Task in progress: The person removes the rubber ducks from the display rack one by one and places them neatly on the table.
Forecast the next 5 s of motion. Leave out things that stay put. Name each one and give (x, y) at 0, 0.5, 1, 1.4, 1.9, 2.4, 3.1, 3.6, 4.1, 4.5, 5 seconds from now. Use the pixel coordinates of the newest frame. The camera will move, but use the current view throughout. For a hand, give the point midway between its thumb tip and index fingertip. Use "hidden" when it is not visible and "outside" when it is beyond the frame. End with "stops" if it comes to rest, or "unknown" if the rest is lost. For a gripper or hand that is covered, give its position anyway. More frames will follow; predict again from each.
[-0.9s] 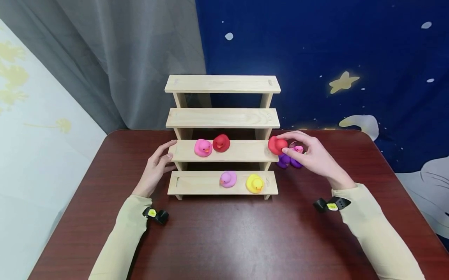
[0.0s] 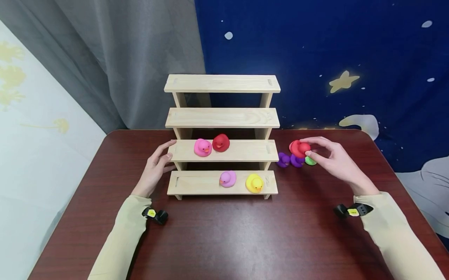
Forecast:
red rubber duck: (300, 149) (315, 153) (324, 152) (327, 154) (326, 155) stops
right hand: (301, 148) (316, 153) (325, 151) (328, 153) (326, 154) (325, 155) (328, 153) (322, 144) (302, 146) (284, 148) (260, 153)

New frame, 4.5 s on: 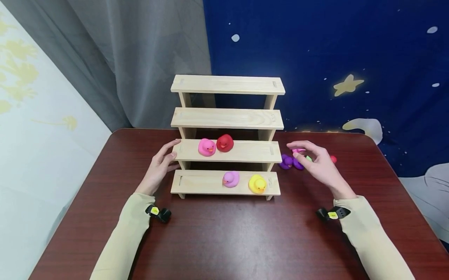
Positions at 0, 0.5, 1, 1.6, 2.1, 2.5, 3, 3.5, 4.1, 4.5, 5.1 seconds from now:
red rubber duck: (225, 142) (225, 142) (225, 142) (225, 142) (224, 147) (228, 149) (241, 152) (258, 151) (278, 150) (288, 152) (297, 158)
right hand: (287, 150) (263, 154) (238, 150) (222, 141) (219, 146) (224, 146) (239, 151) (256, 151) (277, 149) (288, 150) (297, 157)

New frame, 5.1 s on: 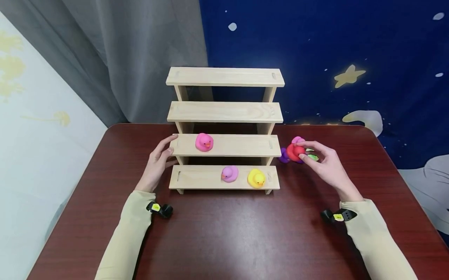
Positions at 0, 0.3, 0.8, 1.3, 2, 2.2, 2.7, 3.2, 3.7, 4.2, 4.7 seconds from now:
red rubber duck: (296, 152) (295, 158) (290, 167) stops
right hand: (296, 151) (295, 156) (289, 165) (288, 168) (288, 168) (289, 166) (290, 161) (285, 152) (278, 145) (266, 142) (248, 145)

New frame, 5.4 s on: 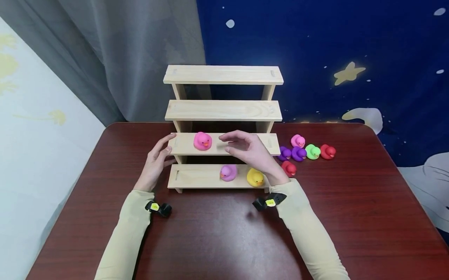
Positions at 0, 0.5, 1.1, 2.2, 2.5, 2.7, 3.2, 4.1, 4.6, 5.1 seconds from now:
pink rubber duck: (203, 141) (203, 141) (202, 141) (212, 147) (216, 147) (220, 147) (235, 149) (277, 146) (294, 146) (301, 154)
left hand: (168, 139) (168, 140) (168, 140) (168, 140) (168, 140) (168, 140) (165, 140) (159, 155) (160, 163) (167, 175)
right hand: (219, 144) (204, 137) (198, 140) (209, 145) (215, 145) (219, 145) (233, 147) (277, 145) (294, 144) (302, 154)

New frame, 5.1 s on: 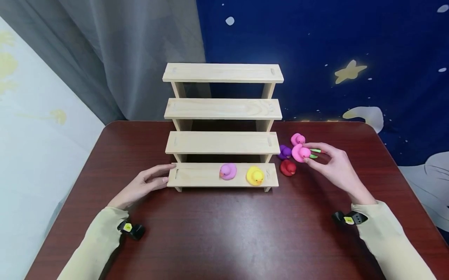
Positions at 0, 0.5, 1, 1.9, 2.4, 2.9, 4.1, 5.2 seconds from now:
pink rubber duck: (301, 153) (309, 161) (305, 168) stops
right hand: (302, 153) (310, 162) (305, 169) (301, 168) (302, 164) (293, 167) (260, 176) (255, 177)

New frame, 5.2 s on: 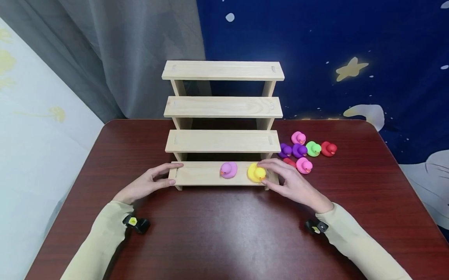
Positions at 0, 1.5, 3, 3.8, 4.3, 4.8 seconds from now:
yellow rubber duck: (257, 173) (283, 170) (317, 165) stops
right hand: (256, 176) (284, 175) (318, 168) (323, 166) (320, 165) (325, 164)

